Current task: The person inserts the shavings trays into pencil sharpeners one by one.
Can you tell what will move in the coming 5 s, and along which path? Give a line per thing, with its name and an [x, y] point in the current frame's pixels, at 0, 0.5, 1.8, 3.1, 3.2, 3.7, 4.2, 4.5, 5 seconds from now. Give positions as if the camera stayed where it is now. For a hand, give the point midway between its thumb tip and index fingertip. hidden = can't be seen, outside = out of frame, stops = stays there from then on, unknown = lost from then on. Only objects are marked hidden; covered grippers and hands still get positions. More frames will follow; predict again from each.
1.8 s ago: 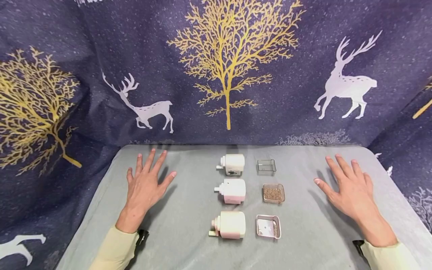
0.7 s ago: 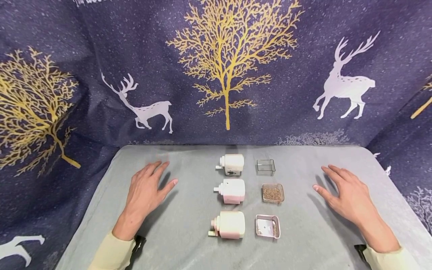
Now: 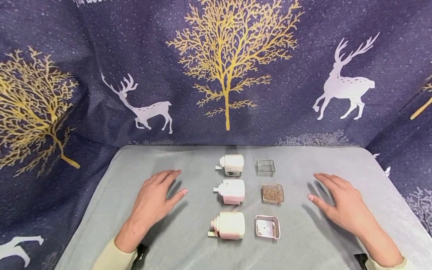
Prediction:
clear pink shavings tray, nearly empty: [267, 227] [267, 227] [266, 227] [262, 228] [261, 228] [258, 229] [255, 229] stops
left hand: [182, 182] [194, 190] [231, 223] stops
right hand: [313, 187] [304, 194] [274, 224] [269, 232] [268, 232] [264, 233] [261, 233] [258, 234] [255, 234]

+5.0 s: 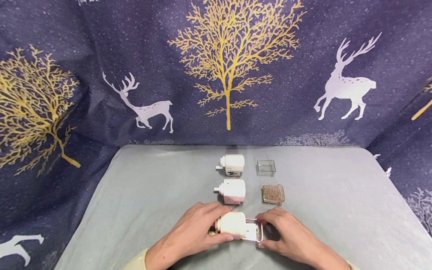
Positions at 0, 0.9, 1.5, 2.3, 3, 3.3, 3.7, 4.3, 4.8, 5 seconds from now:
left hand: [233, 225] [233, 226] [232, 226] [232, 226] [232, 227] [232, 227] [233, 226] [226, 215] [217, 205] [215, 203]
right hand: [256, 234] [249, 231] [246, 231] [242, 232] [239, 233] [239, 233] [239, 232] [253, 221] [273, 201] [279, 197]

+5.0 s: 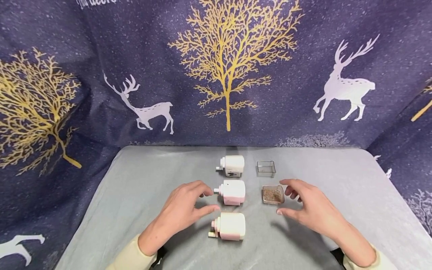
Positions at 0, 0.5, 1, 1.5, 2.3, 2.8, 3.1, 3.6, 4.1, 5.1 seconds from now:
clear tray full of brown shavings: [273, 195] [273, 195] [273, 195] [273, 195] [272, 195] [269, 196] [266, 196] [261, 196] [256, 196] [251, 196]
left hand: [215, 203] [217, 194] [224, 191] stops
right hand: [279, 198] [282, 194] [280, 197] [279, 198] [278, 197] [276, 198] [274, 198] [269, 197] [264, 197] [257, 198]

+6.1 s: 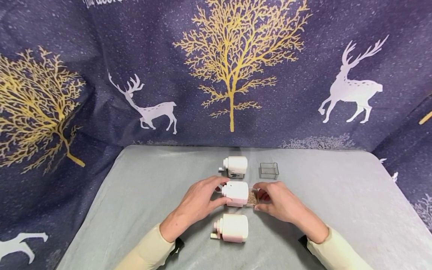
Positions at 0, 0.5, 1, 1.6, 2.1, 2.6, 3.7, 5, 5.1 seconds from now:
left hand: [229, 190] [229, 191] [229, 191] [229, 191] [229, 191] [229, 191] [229, 191] [223, 165] [224, 164]
right hand: [253, 200] [250, 201] [249, 202] [246, 203] [245, 204] [244, 204] [244, 203] [275, 171] [275, 170]

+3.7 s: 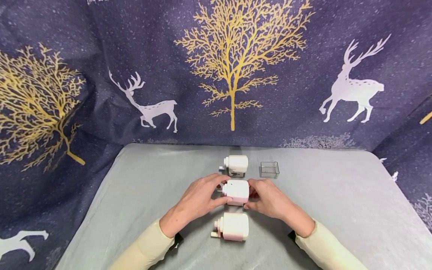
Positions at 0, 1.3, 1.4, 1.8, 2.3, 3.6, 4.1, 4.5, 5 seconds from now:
empty clear gray shavings tray: [269, 169] [269, 169] [269, 169] [269, 169] [269, 169] [265, 171] [261, 171] [257, 171] [254, 170]
left hand: [230, 190] [224, 164] [225, 163] [228, 161] stops
right hand: [245, 202] [276, 170] [276, 169] [274, 169] [275, 170] [271, 172] [266, 172] [263, 172] [259, 171]

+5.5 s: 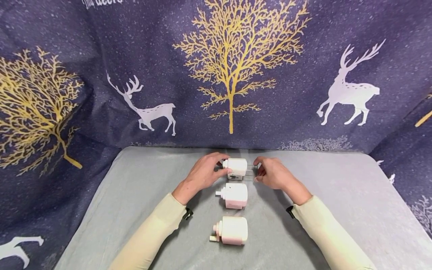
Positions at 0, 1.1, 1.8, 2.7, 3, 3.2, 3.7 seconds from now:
right hand: [255, 173] [250, 174] [247, 175] [244, 175] stops

